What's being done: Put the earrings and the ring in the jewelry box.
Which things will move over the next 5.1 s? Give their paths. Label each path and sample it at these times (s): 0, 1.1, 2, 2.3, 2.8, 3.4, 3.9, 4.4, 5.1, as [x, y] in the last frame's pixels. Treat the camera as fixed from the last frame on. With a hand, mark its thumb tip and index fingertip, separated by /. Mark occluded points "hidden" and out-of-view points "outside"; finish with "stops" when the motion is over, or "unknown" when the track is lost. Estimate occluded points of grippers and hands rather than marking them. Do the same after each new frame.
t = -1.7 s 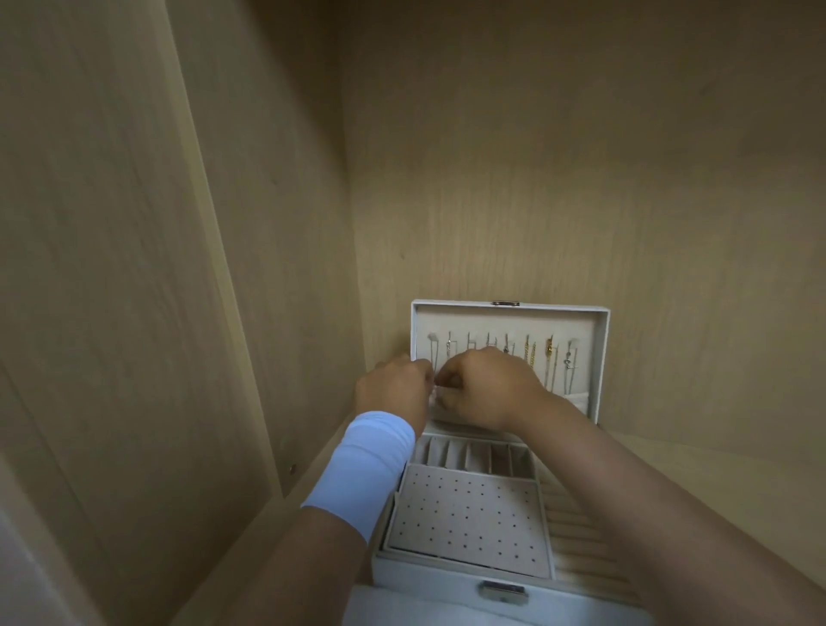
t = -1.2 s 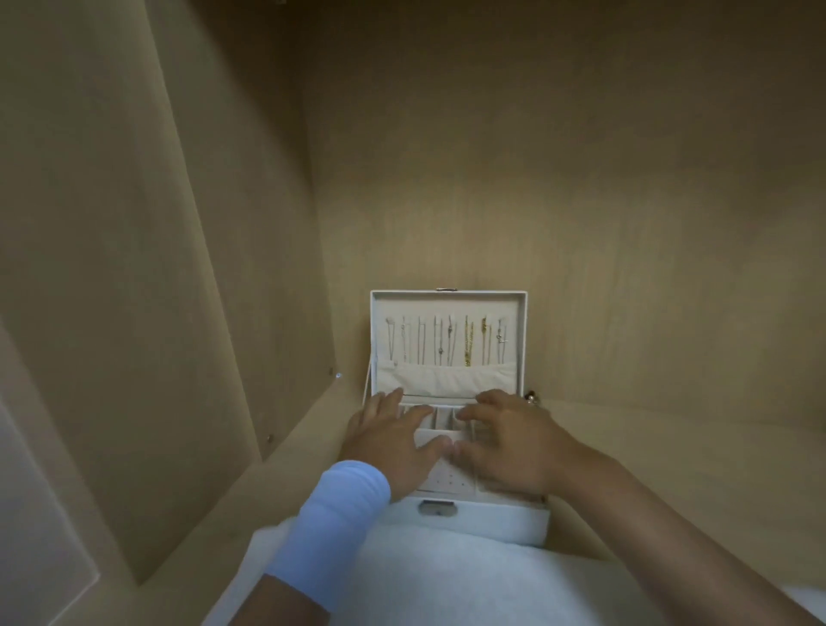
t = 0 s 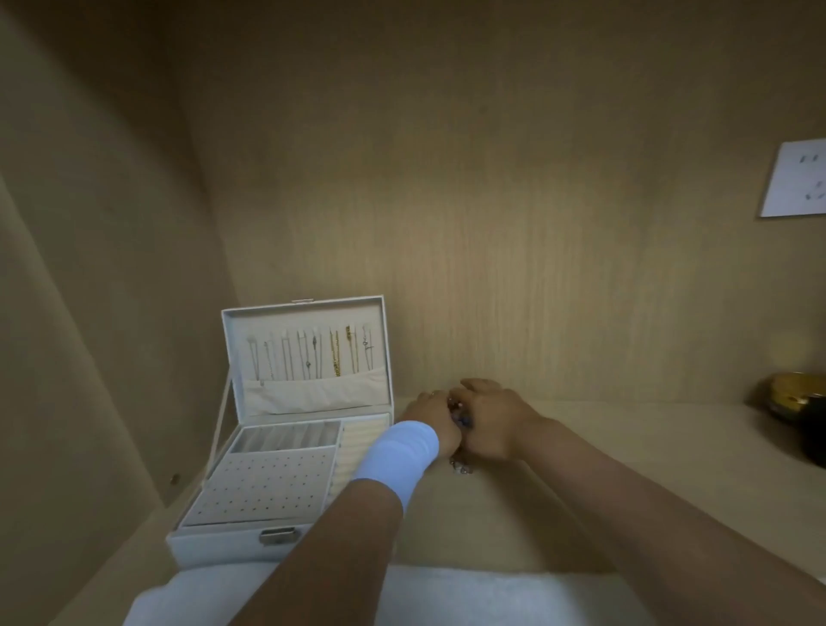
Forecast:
pile of earrings and rings: [461, 419] [506, 450] [528, 448] [488, 468] [522, 463] [589, 489] [634, 507] [656, 510] [697, 514]
left hand: [452, 423]/[449, 402] [495, 464]/[492, 414] [530, 465]/[515, 444] [443, 420]/[437, 401] [490, 466]/[494, 447] [547, 501]/[508, 462] [533, 463]/[536, 437] [566, 506]/[572, 499] [356, 474]/[344, 430]
right hand: [454, 430]/[451, 403] [517, 412]/[497, 402] [536, 433]/[514, 432] [483, 454]/[472, 427] [508, 474]/[497, 454] [561, 446]/[544, 435] [583, 458]/[560, 454] [573, 491]/[565, 490] [362, 520]/[369, 438]

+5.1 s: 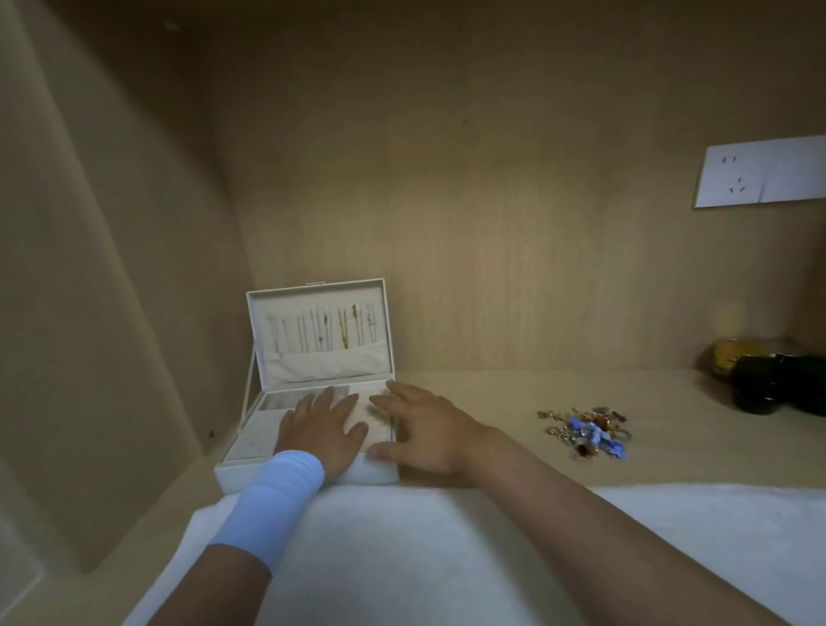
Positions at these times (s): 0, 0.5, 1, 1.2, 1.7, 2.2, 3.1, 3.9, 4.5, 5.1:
white jewelry box: [316, 390] [347, 384] [454, 377] [460, 379] stops
blue flower earring: hidden hidden hidden hidden [578, 423] [579, 414] [486, 352] [471, 384] stops
left hand: [364, 419]/[353, 389] [409, 434]/[393, 398] [515, 447]/[500, 400] [515, 446]/[500, 403] [574, 400]/[585, 406] [568, 388]/[577, 385] [485, 364]/[482, 359] [467, 382]/[470, 383] [477, 380]/[476, 374] [595, 429]/[603, 429]
right hand: [370, 449]/[374, 392] [408, 450]/[408, 405] [520, 457]/[516, 410] [540, 415]/[532, 388] [591, 415]/[577, 415] [576, 406]/[578, 401] [488, 349]/[486, 345] [472, 373]/[476, 378] [495, 365]/[486, 368] [606, 438]/[613, 436]

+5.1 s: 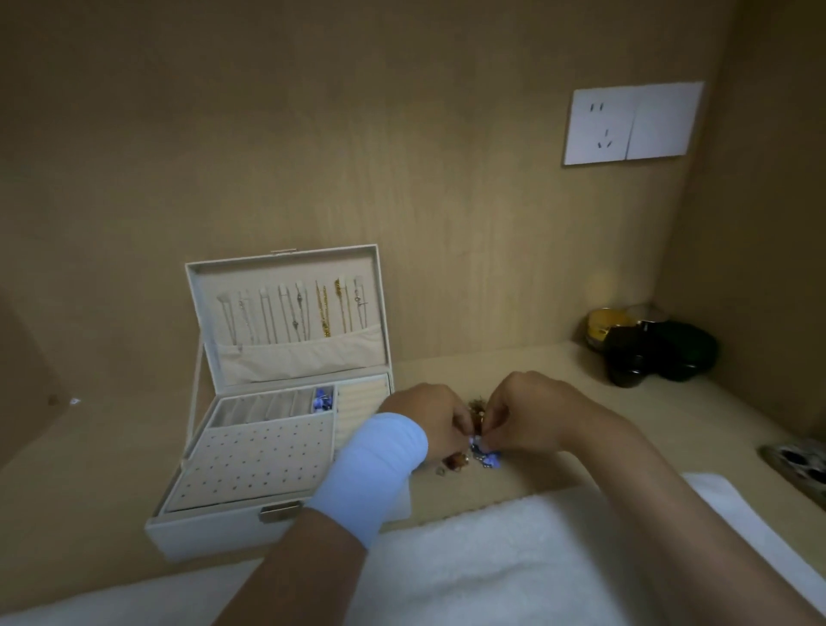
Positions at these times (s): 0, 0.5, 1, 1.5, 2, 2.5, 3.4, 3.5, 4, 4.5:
blue and white flower earring: [485, 453] [487, 442] [418, 378] [303, 371] [308, 394] [304, 402] stops
thin silver ring: hidden hidden hidden hidden hidden hidden hidden hidden [489, 422] [432, 375]
left hand: [467, 437]/[476, 434] [473, 426]/[475, 431] [404, 384]/[410, 375] [292, 385]/[294, 371] [292, 396]/[297, 382] [295, 395]/[302, 380] [453, 379]/[461, 373] [471, 397]/[481, 399] [480, 424]/[493, 414] [434, 381]/[432, 370]
right hand: [478, 448]/[486, 443] [478, 436]/[489, 442] [419, 376]/[413, 357] [299, 379]/[291, 347] [305, 391]/[301, 376] [302, 388]/[301, 393] [492, 392]/[484, 392] [501, 416]/[497, 415] [493, 440]/[496, 432] [436, 369]/[434, 374]

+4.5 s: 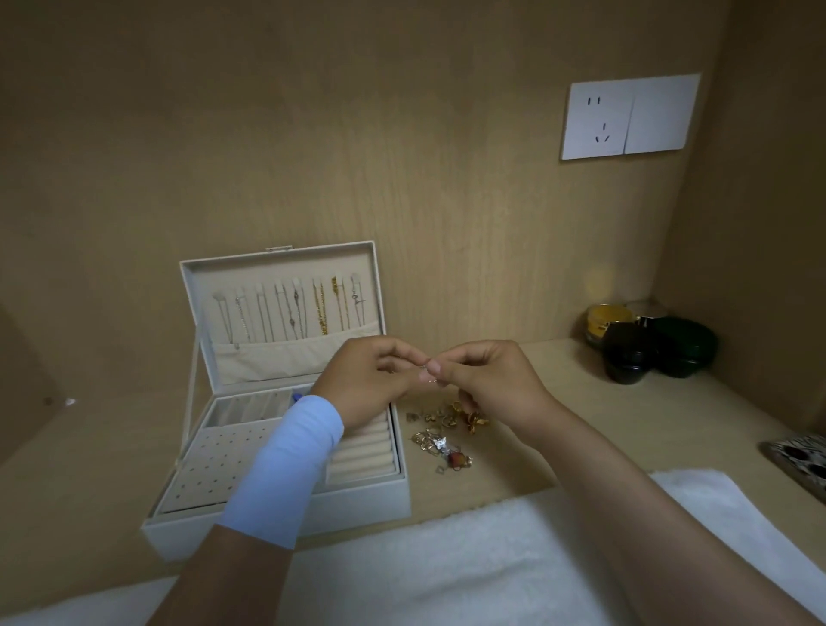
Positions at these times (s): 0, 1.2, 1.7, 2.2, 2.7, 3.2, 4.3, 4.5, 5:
thin silver ring: [427, 370] [360, 381] hidden hidden hidden hidden hidden hidden hidden
small silver ring: hidden hidden hidden [430, 418] [372, 348] [353, 382] [352, 386] stops
left hand: [429, 377]/[427, 365] [354, 380]/[360, 380] [380, 371]/[381, 365] [407, 388]/[410, 383] [375, 358]/[372, 349] [350, 385]/[353, 380] [348, 389]/[352, 382] [353, 392]/[354, 397] [408, 388]/[410, 385]
right hand: [431, 365]/[429, 370] [361, 377]/[358, 382] [427, 402]/[415, 402] [434, 424]/[429, 413] [377, 348]/[375, 350] [357, 381]/[354, 378] [359, 388]/[353, 388] [360, 389]/[353, 390] [421, 411]/[415, 411]

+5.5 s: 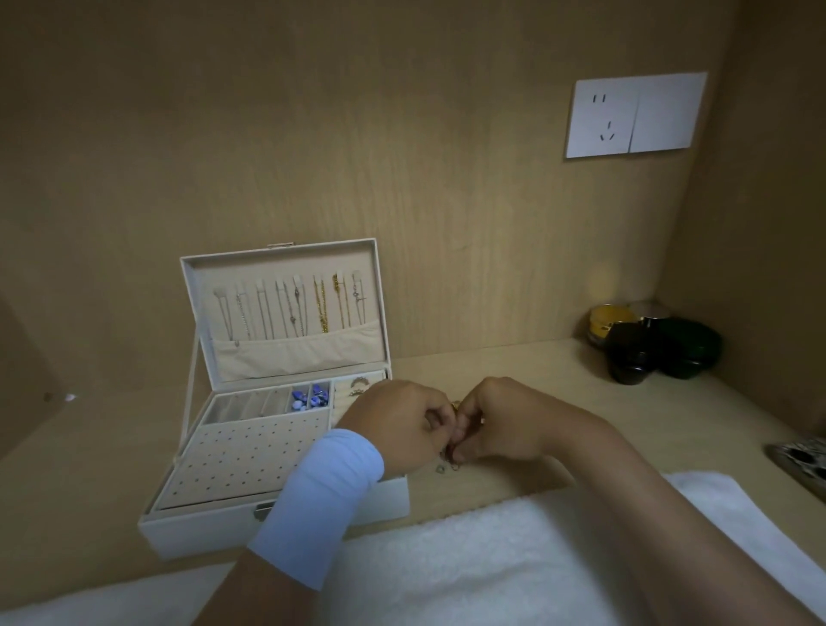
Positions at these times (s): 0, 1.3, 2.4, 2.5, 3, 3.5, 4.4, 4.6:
red-brown stone earring: [453, 450] [282, 393] [277, 411] stops
gold butterfly ring: hidden hidden hidden hidden [465, 412] [471, 409] [374, 366] [359, 386]
left hand: [446, 425]/[458, 428] [278, 405]/[270, 400] [436, 370]/[440, 368] [456, 380]/[462, 379] [464, 409]/[468, 403] [467, 396]/[468, 400] [366, 364]/[365, 357] [357, 375]/[356, 370]
right hand: [452, 458]/[450, 448] [279, 388]/[268, 384] [487, 376]/[478, 372] [484, 392]/[477, 389] [471, 408]/[471, 408] [477, 393]/[477, 402] [374, 364]/[368, 358] [365, 379]/[358, 374]

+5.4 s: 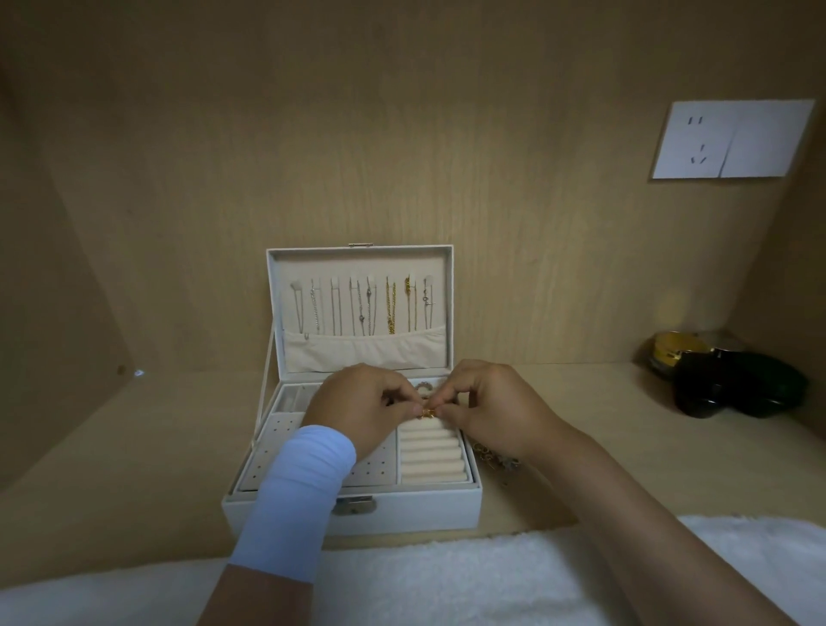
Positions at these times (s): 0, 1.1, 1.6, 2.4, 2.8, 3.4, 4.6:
amber drop earring: hidden [518, 421] [508, 400] [350, 381] [343, 394] stops
left hand: [422, 407]/[425, 406] [514, 408]/[521, 406] [509, 369]/[511, 359] [353, 392]/[342, 395] [324, 381]/[337, 379] [340, 392]/[351, 381] [544, 423]/[550, 417]
right hand: [437, 411]/[427, 407] [518, 410]/[518, 410] [507, 359]/[496, 374] [346, 368]/[348, 373] [338, 384]/[335, 384] [359, 383]/[346, 390] [553, 420]/[554, 427]

